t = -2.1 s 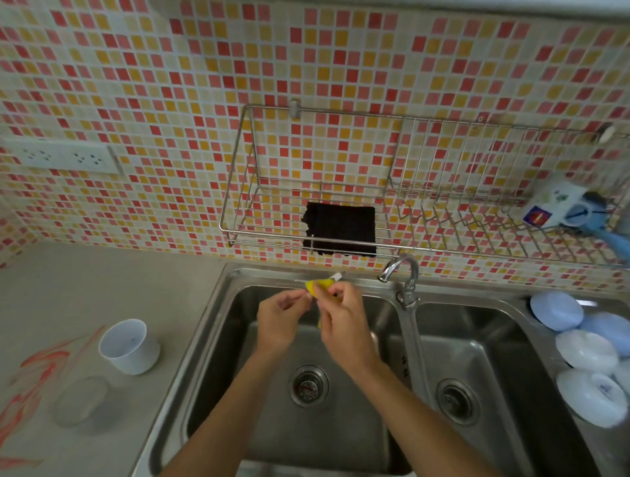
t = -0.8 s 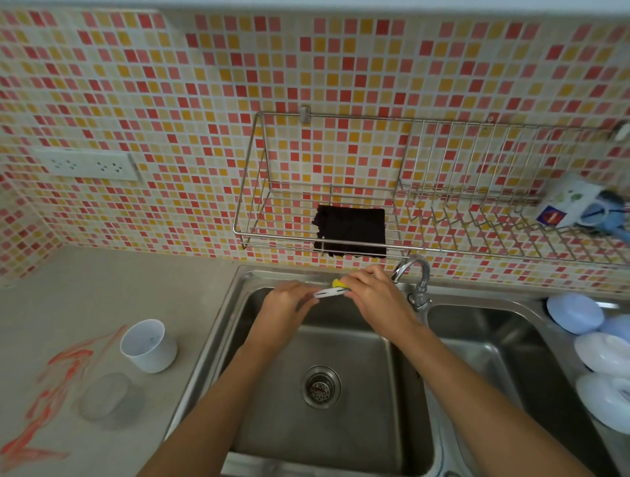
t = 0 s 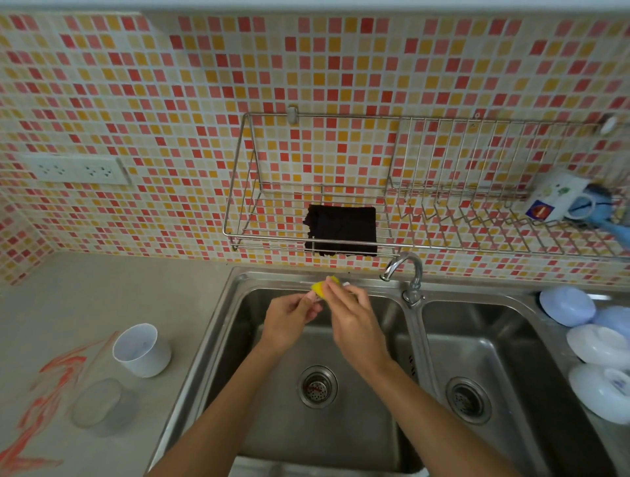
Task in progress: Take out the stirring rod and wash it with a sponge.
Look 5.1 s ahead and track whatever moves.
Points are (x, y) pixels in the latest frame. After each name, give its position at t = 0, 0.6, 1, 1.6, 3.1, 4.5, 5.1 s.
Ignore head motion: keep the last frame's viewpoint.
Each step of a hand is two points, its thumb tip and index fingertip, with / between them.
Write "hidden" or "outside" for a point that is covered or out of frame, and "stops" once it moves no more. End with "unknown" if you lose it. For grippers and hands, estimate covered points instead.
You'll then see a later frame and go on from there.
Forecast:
small white stirring rod: (316, 294) (331, 302) (341, 308) (370, 315) (379, 301) (340, 327) (321, 349)
yellow and green sponge: (324, 287) (344, 293) (344, 301) (380, 309) (397, 334) (406, 311) (371, 346)
left hand: (312, 294)/(321, 302) (320, 297)/(327, 312) (337, 313)/(337, 305) (363, 309)/(364, 315) (375, 297)/(380, 288) (335, 319)/(334, 315) (319, 357)/(321, 351)
right hand: (334, 311)/(327, 284) (342, 309)/(340, 283) (350, 317)/(346, 305) (384, 322)/(383, 303) (405, 324)/(397, 310) (406, 293)/(404, 289) (366, 349)/(363, 351)

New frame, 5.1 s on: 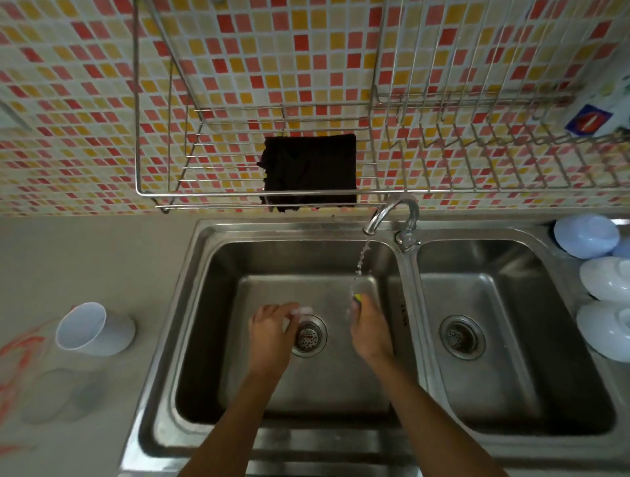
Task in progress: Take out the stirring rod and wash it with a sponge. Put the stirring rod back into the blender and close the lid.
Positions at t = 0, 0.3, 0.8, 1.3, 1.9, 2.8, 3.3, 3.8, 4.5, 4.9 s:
small white stirring rod: (300, 312) (289, 335) (221, 309) (92, 314) (69, 332) (77, 327) (101, 329) (94, 321) hidden hidden
yellow and green sponge: (358, 300) (353, 321) (246, 148) (222, 151) (240, 166) stops
white blender lid: (96, 329) (96, 329) (96, 329) (96, 329) (96, 329) (100, 328) (106, 328) (125, 332) (38, 354) (62, 350)
clear blender cup: (57, 395) (57, 395) (57, 395) (57, 395) (57, 395) (57, 395) (57, 395) (67, 368) (50, 373) (30, 379)
left hand: (298, 320)/(300, 314) (286, 327)/(289, 324) (207, 302)/(209, 299) (74, 310)/(78, 307) (63, 322)/(67, 319) (74, 320)/(82, 314) outside/(9, 357) (81, 390)/(66, 353) (74, 377)/(63, 336) (53, 380)/(57, 338)
right hand: (353, 304)/(350, 305) (351, 329)/(354, 317) (216, 134)/(230, 121) (206, 162)/(227, 178) (134, 347)/(139, 308) (68, 359)/(104, 311) (87, 364)/(114, 313) (111, 359)/(133, 315) (22, 379)/(15, 324) (39, 385)/(55, 326)

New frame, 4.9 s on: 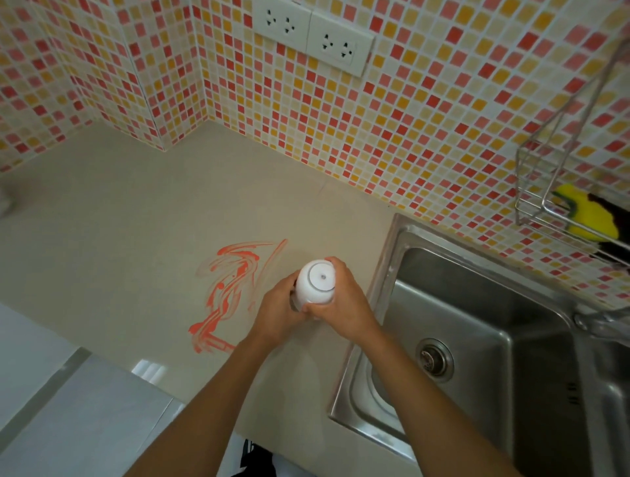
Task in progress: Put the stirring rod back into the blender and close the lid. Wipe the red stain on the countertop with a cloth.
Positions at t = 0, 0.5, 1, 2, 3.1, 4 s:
white blender lid: (316, 285) (319, 289) (317, 285) (317, 285) (319, 281) (198, 196)
clear blender cup: (298, 300) (311, 310) hidden hidden hidden (210, 213)
black cloth: (614, 230) (614, 230) (614, 230) (584, 239) (329, 367) (253, 364)
left hand: (324, 312)/(313, 271) (305, 322)/(309, 276) (568, 251)/(567, 192) outside/(626, 180) (329, 311)/(312, 261) (218, 221)/(191, 175)
right hand: (303, 309)/(321, 262) (306, 297)/(345, 243) outside outside (309, 372)/(310, 354) (213, 346)/(240, 327)

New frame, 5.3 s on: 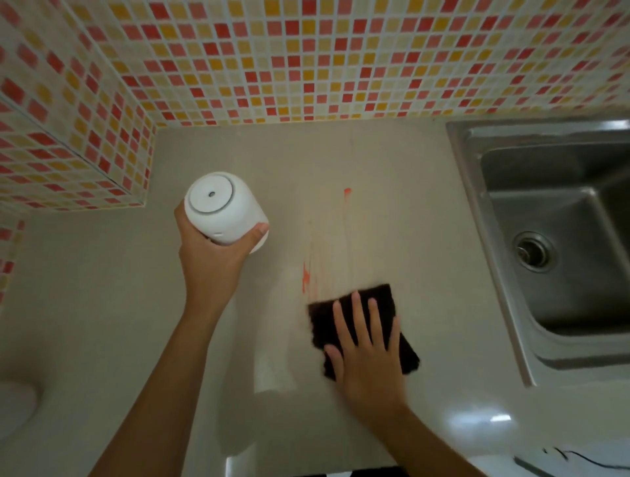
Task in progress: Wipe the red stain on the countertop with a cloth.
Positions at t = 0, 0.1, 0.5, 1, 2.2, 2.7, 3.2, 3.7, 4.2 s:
white blender lid: (224, 209) (224, 204) (221, 215) (223, 202) (203, 172) (228, 207) (211, 208) (227, 197) (206, 199)
clear blender cup: (255, 239) (256, 234) (252, 247) (254, 234) (241, 210) (258, 240) (247, 240) (257, 230) (241, 232)
black cloth: (362, 331) (352, 362) (334, 195) (326, 215) (328, 326) (313, 174) (325, 156) (324, 178) (314, 174)
left hand: (266, 226)/(202, 191) (266, 221)/(201, 184) (261, 232)/(195, 197) (260, 224)/(199, 189) (248, 192)/(181, 157) (265, 227)/(200, 190) (252, 231)/(186, 193) (264, 216)/(199, 180) (245, 215)/(178, 184)
right hand: (331, 342)/(342, 307) (321, 375)/(330, 337) (311, 194)/(323, 171) (296, 221)/(304, 194) (299, 349)/(297, 309) (289, 172)/(300, 148) (306, 150)/(319, 129) (302, 182)/(309, 159) (290, 180)/(296, 159)

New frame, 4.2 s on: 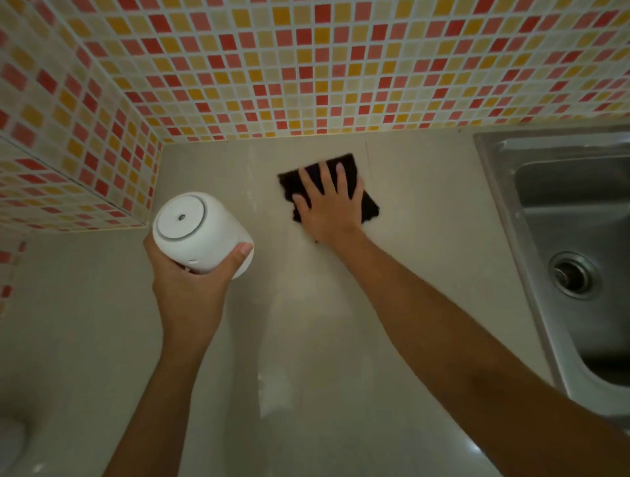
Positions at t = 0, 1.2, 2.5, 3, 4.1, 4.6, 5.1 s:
white blender lid: (201, 233) (228, 227) (225, 223) (242, 198) (263, 186) (338, 267) (346, 258)
clear blender cup: (243, 265) (265, 265) (265, 257) (281, 229) (302, 223) (367, 309) (382, 294)
black cloth: (327, 192) (390, 367) (397, 234) (327, 169) (430, 399) (464, 255) (414, 285)
left hand: (247, 246)/(175, 211) (275, 243)/(201, 202) (273, 239)/(199, 196) (288, 210)/(217, 171) (311, 200)/(234, 162) (382, 292)/(315, 241) (397, 274)/(314, 234)
right hand: (300, 198)/(307, 175) (364, 385)/(356, 347) (369, 242)/(370, 216) (304, 175)/(301, 150) (397, 416)/(390, 373) (437, 255)/(445, 228) (397, 299)/(390, 270)

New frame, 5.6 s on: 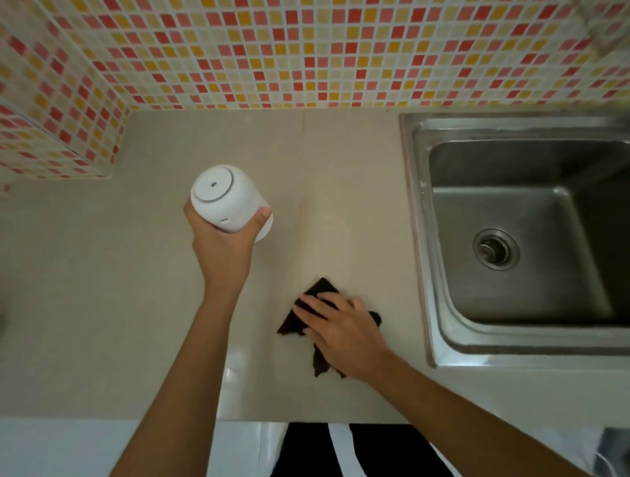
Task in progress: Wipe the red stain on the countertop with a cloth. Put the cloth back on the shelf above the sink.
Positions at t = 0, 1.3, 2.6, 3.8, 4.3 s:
white blender lid: (229, 201) (159, 174) (285, 185) (487, 205) (487, 205)
clear blender cup: (263, 230) (198, 206) hidden (501, 218) (501, 218)
black cloth: (327, 325) (321, 277) (448, 251) (624, 215) outside
left hand: (268, 208)/(206, 185) (226, 199)/(170, 171) (334, 231)/(296, 184) outside outside
right hand: (310, 326)/(302, 309) (304, 286)/(303, 259) (461, 227)/(464, 228) outside outside

